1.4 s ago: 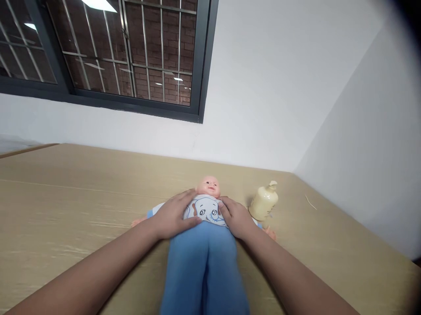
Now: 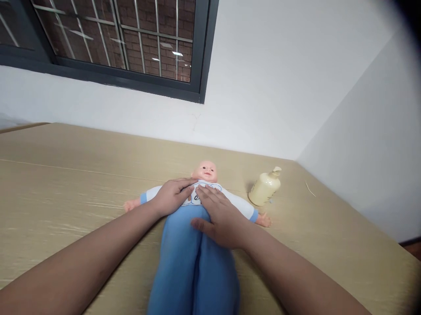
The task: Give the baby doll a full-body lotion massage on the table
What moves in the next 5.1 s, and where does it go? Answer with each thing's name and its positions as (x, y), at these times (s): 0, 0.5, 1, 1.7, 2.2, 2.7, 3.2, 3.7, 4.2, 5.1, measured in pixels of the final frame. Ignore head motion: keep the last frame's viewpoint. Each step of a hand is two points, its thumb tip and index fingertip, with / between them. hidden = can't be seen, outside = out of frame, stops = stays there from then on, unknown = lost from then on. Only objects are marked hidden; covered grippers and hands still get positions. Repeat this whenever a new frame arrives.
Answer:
left hand: (195, 187)/(201, 181) (194, 187)/(200, 183) (217, 239)/(228, 202) (192, 188)/(199, 188) (194, 189)/(200, 186) (193, 187)/(201, 185) (189, 184)/(194, 182) (185, 187)/(187, 182) (164, 205)/(164, 189) (156, 202)/(148, 188)
right hand: (192, 222)/(195, 190) (208, 214)/(211, 183) (213, 229)/(209, 186) unknown

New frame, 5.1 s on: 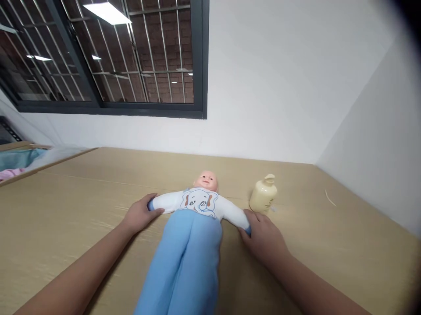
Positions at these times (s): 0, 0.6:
left hand: (162, 207)/(157, 195) (153, 208)/(151, 208)
right hand: (242, 226)/(242, 213) (249, 223)/(254, 213)

